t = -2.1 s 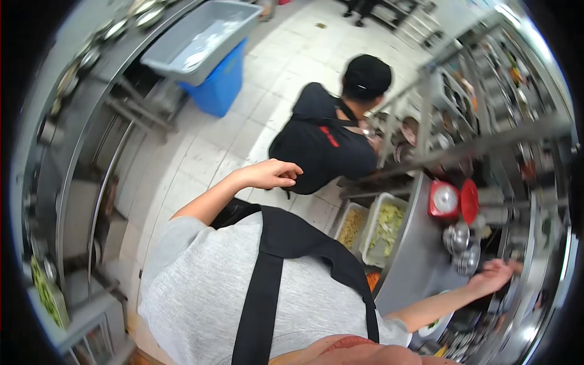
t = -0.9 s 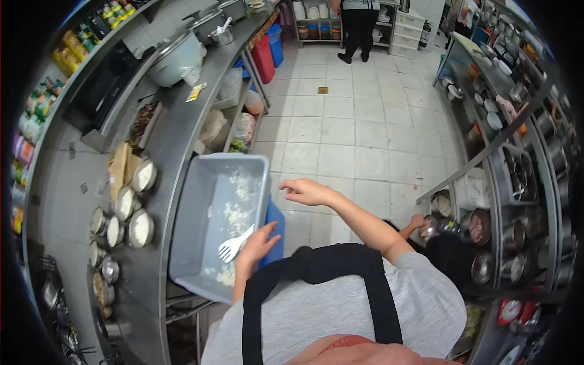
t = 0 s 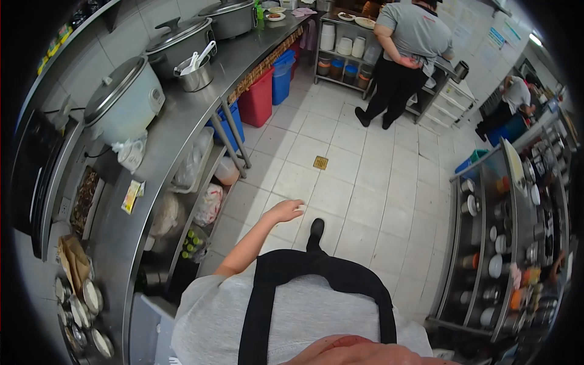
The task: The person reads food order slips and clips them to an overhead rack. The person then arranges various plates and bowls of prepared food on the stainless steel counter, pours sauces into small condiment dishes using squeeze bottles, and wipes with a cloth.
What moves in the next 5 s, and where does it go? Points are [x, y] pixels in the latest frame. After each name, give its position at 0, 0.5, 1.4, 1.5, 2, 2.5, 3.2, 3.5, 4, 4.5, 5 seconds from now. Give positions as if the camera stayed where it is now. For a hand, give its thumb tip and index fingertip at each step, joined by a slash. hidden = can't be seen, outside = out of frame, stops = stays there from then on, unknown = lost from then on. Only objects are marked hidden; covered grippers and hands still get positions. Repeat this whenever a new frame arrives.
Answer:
white square plate of sliced fried meat: [275, 16] [275, 16] [275, 16] [275, 16] [281, 16] [286, 13] [282, 17] [284, 19] [301, 17] [341, 5] [371, 15]
small brown serving utensil: hidden hidden hidden hidden hidden hidden hidden [279, 59] [294, 8] [343, 2] [377, 13]
left hand: [301, 214]/[300, 205] [248, 171]/[247, 175] [278, 20]/[275, 23] [275, 20]/[270, 24] [276, 21]/[272, 21] [294, 28]/[295, 31] [264, 76]/[262, 79] [277, 67]/[277, 69] [291, 5]/[291, 5] [315, 1]/outside [328, 13]/[328, 14]
right hand: [368, 298]/[369, 300] [355, 92]/[357, 92] [341, 49]/[340, 50] [335, 36]/[334, 37] [319, 18]/[317, 19] [305, 16]/[302, 18] [291, 18]/[288, 21] [293, 20]/[290, 20] [311, 16]/[305, 16] [351, 6]/[350, 7] [377, 18]/[379, 19]

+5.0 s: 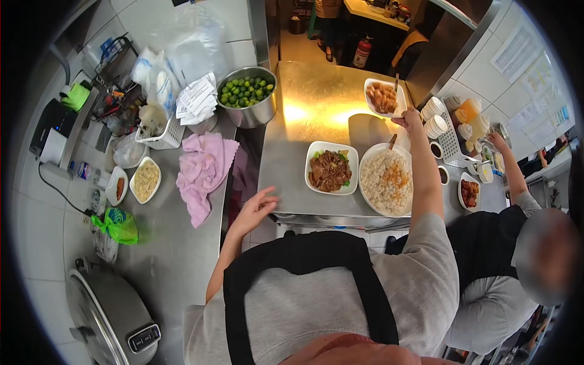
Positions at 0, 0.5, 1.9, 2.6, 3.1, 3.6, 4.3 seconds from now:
white square plate of beef and broccoli: [331, 169] [331, 168] [297, 142] stops
large round bowl of garlic rice: [387, 180] [387, 180] [387, 180] [387, 180] [387, 180] [369, 165] [387, 166]
white square plate of red glazed chicken: [469, 193] [469, 193] [469, 193] [471, 198] [455, 188] [413, 158] [355, 150]
left hand: [274, 204]/[273, 189] [309, 185]/[304, 172] [293, 179]/[280, 175] [294, 175]/[283, 171] [275, 159]/[271, 159] [356, 183]/[341, 165] [272, 154]/[271, 146]
right hand: [402, 113]/[402, 107] [417, 139]/[417, 141] [482, 215]/[479, 214] [477, 215]/[476, 210] [469, 204]/[467, 195] [438, 171]/[430, 159] [384, 159]/[378, 150]

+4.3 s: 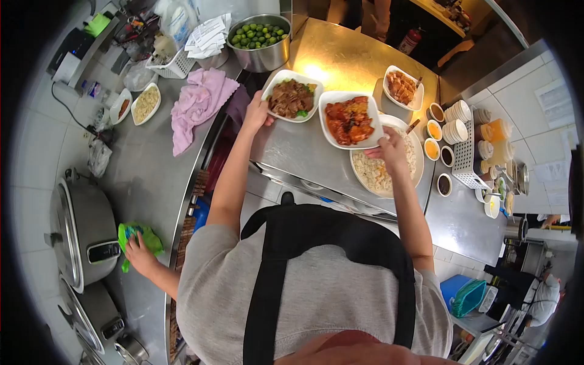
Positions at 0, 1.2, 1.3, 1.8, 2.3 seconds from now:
white square plate of beef and broccoli: [292, 97] [265, 122] stops
white square plate of red glazed chicken: [350, 120] [322, 129] stops
left hand: [264, 100]/[267, 93] [233, 121]/[235, 120] [228, 125]/[226, 122] [184, 146]/[178, 141] [160, 123]/[151, 114]
right hand: [380, 139]/[377, 128] [425, 129]/[429, 120] [414, 92]/[417, 83] unknown

